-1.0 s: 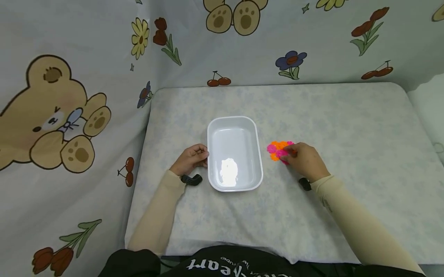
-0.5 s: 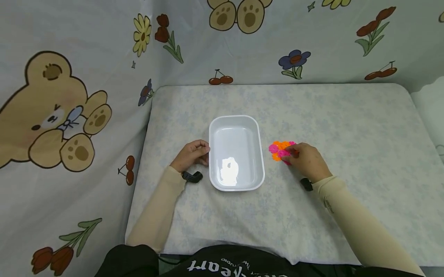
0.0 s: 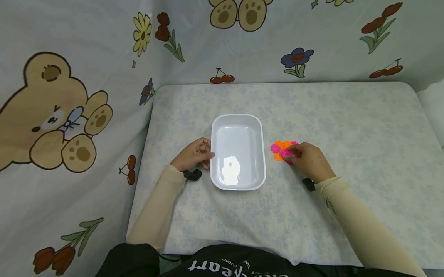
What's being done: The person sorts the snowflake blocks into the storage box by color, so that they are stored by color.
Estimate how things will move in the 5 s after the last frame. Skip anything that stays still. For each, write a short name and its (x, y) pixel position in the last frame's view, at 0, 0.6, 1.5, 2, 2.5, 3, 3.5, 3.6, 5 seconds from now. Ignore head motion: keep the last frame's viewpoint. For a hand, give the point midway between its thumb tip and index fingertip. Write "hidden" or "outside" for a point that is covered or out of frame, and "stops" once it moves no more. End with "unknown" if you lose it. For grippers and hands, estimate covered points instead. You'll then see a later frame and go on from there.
pink snowflake block: (284, 153) (284, 153) (284, 153) (283, 154) (284, 154) (277, 136) (243, 130) (237, 129) (221, 134)
left hand: (217, 150) (215, 143) stops
right hand: (290, 156) (289, 155) (291, 154) (286, 160) (289, 155) (280, 136) (244, 129) (238, 129) (221, 133)

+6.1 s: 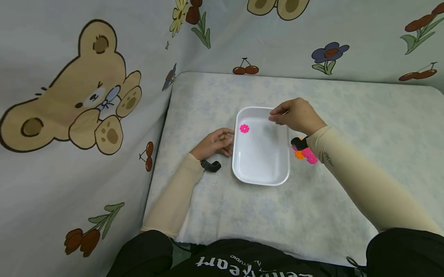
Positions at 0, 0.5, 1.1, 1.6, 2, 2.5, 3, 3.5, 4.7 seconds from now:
pink snowflake block: (298, 146) (298, 146) (300, 145) (302, 145) (303, 129) (249, 133) (242, 139) stops
left hand: (236, 137) (240, 140) (243, 147) stops
right hand: (273, 118) (307, 132) (301, 144) (304, 144) (306, 129) (253, 132) (245, 136) stops

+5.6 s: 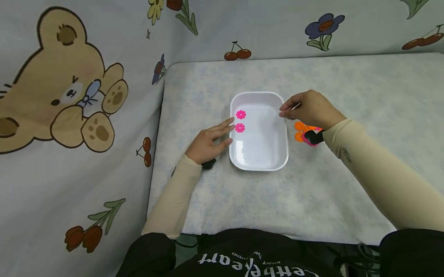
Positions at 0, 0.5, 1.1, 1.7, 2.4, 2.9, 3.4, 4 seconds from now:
pink snowflake block: (308, 137) (308, 137) (309, 138) (308, 137) (309, 136) (288, 118) (236, 132) (236, 137)
right hand: (284, 114) (302, 121) (309, 131) (310, 137) (311, 136) (292, 116) (240, 130) (240, 133)

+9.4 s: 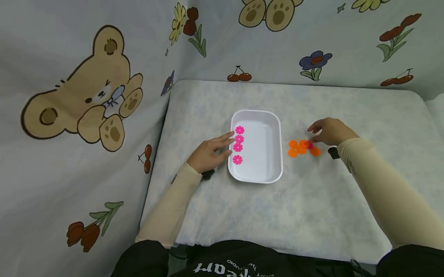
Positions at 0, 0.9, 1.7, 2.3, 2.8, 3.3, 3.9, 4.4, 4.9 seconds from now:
pink snowflake block: (309, 145) (309, 124) (240, 140) (237, 166) stops
right hand: (312, 136) (310, 125) (243, 139) (240, 165) (240, 167) (240, 164) (294, 136) (294, 144) (297, 139)

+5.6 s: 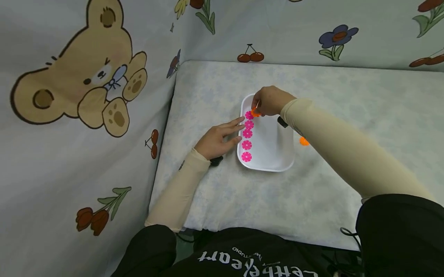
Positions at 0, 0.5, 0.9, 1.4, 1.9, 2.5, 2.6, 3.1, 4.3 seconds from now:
orange snowflake block: (317, 132) (317, 132) (317, 132) (317, 132) (317, 132) (317, 132) (317, 132) (318, 131) (311, 121)
right hand: (259, 112) (260, 114) (260, 113) (263, 112) (263, 112) (313, 112) (316, 119) (318, 130) (311, 120)

